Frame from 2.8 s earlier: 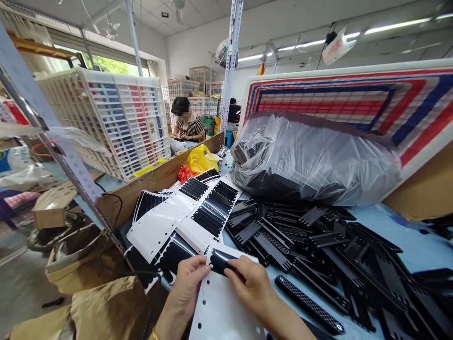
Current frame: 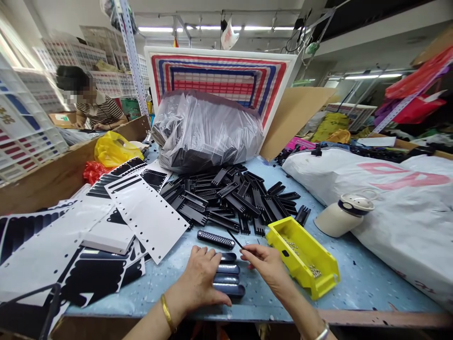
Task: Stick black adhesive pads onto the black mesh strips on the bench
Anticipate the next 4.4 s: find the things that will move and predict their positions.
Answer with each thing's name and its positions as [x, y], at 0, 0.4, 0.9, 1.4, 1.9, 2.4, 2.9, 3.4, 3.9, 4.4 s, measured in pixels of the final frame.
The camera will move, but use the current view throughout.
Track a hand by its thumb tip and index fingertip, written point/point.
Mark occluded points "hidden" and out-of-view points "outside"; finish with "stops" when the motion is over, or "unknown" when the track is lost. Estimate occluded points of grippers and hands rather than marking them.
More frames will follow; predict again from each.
black adhesive pad: [236, 241] [228, 228] [213, 240] [209, 242] stops
black mesh strip: [216, 240] [217, 239] [212, 245] [210, 251] stops
left hand: [233, 313]/[224, 266] [201, 247]/[203, 232] [195, 248]/[198, 239] [194, 245]/[197, 239] [195, 245]/[197, 239] [195, 246]/[197, 239] [196, 241]/[197, 240] [197, 239]/[197, 241] stops
right hand: [241, 250]/[240, 251] [236, 238]/[235, 237] [224, 243]/[219, 241] [220, 244]/[215, 244] [218, 245]/[215, 245] [218, 246]/[215, 245] [218, 245]/[215, 247] [218, 246]/[213, 244] stops

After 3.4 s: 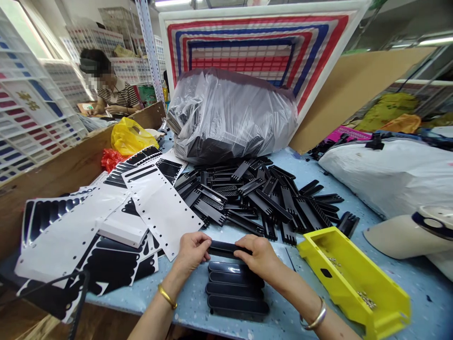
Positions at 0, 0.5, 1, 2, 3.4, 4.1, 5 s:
black adhesive pad: [226, 247] [228, 247] [228, 248] [230, 248] [244, 255] [242, 252] [240, 254]
black mesh strip: [226, 253] [226, 253] [226, 253] [226, 253] [241, 259] stops
left hand: [214, 241]/[213, 243] [215, 240]/[213, 243] [215, 241]/[213, 244] [215, 241]/[213, 244] [237, 258]/[240, 257] stops
right hand: [237, 251]/[231, 248] [238, 251]/[231, 246] [236, 249]/[231, 246] [250, 235]/[244, 239] [249, 262]/[244, 256] [246, 247]/[257, 261] [240, 243]/[256, 256]

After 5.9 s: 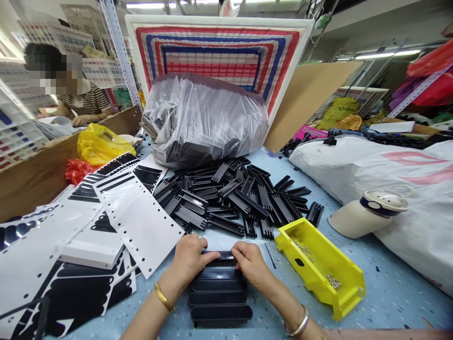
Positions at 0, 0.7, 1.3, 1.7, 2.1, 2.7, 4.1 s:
black adhesive pad: [221, 255] [221, 256] [222, 255] [221, 255] [218, 265] [222, 270] hidden
black mesh strip: [221, 258] [221, 259] [222, 258] [221, 258] [218, 266] [222, 270] [219, 261]
black mesh strip: [219, 274] [219, 274] [219, 274] [219, 274] [218, 277] [221, 282] [219, 265]
black mesh strip: [219, 285] [219, 285] [219, 285] [219, 285] [219, 285] [221, 293] [220, 268]
black mesh strip: [218, 297] [218, 297] [218, 297] [218, 297] [218, 297] [221, 305] [220, 273]
black mesh strip: [221, 313] [221, 313] [221, 313] [221, 313] [221, 313] [227, 321] [222, 282]
left hand: [218, 253]/[207, 252] [215, 256]/[217, 259] [216, 254]/[218, 259] [217, 251]/[207, 255] [201, 256]/[200, 270] [219, 326]/[200, 254] [202, 279]/[194, 247]
right hand: [232, 249]/[234, 260] [231, 255]/[227, 257] [232, 245]/[229, 255] [228, 250]/[228, 262] [236, 261]/[239, 275] [249, 270]/[238, 268] [238, 279]/[235, 267]

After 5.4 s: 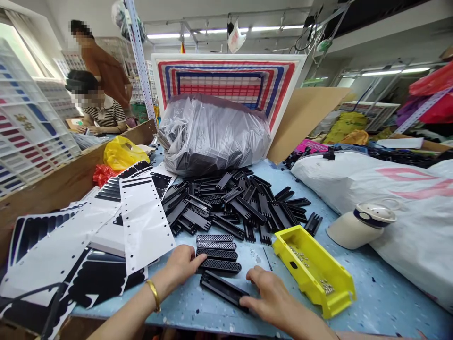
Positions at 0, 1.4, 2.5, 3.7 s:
black mesh strip: [214, 238] [214, 238] [216, 250] [217, 256]
black mesh strip: [216, 246] [216, 246] [217, 257] [219, 265]
black mesh strip: [217, 254] [217, 255] [219, 266] [222, 274]
black mesh strip: [220, 265] [220, 265] [221, 275] [222, 284]
black mesh strip: [225, 289] [220, 277] [223, 285] [224, 295]
left hand: [205, 253]/[196, 266] [197, 277]/[198, 278] [197, 258]/[199, 245] [198, 257]/[198, 243]
right hand: [246, 300]/[246, 287] [242, 292]/[239, 287] [234, 251]/[228, 248] [239, 263]/[234, 264]

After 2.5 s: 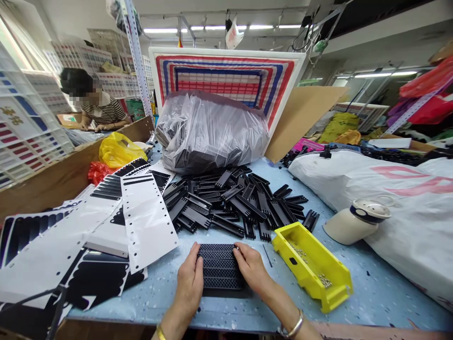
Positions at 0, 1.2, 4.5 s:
white pad backing sheet: [148, 219] [148, 219] [167, 289]
black adhesive pad: [138, 181] [138, 181] [158, 254]
black mesh strip: [218, 255] [220, 263] [216, 266]
black mesh strip: [220, 263] [222, 271] [216, 276]
black mesh strip: [222, 273] [223, 282] [215, 289]
black mesh strip: [224, 282] [226, 292] [215, 307]
left hand: [198, 256]/[199, 243] [199, 255]/[198, 241] [150, 272]/[161, 253]
right hand: [235, 248]/[229, 246] [240, 260]/[235, 261] unknown

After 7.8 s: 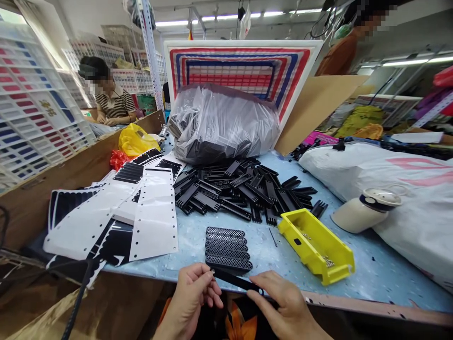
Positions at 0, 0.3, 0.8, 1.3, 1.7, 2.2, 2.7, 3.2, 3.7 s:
black adhesive pad: [236, 280] [230, 277] [239, 275] [236, 263] [234, 270] [231, 269] [223, 270] [229, 266] [225, 263]
left hand: [217, 268]/[214, 282] [214, 266]/[211, 278] [209, 277]/[206, 272] [207, 260]/[207, 261] [208, 267]/[206, 268] [216, 256]/[210, 269] [214, 257]/[209, 272] [206, 266]/[206, 255] [209, 264]/[212, 258]
right hand: [254, 285]/[247, 282] [245, 286]/[237, 283] [255, 284]/[250, 280] [246, 266]/[241, 261] [247, 274]/[242, 272] [241, 274]/[235, 268] [235, 273]/[226, 270] [243, 269]/[235, 267] [239, 265]/[231, 263]

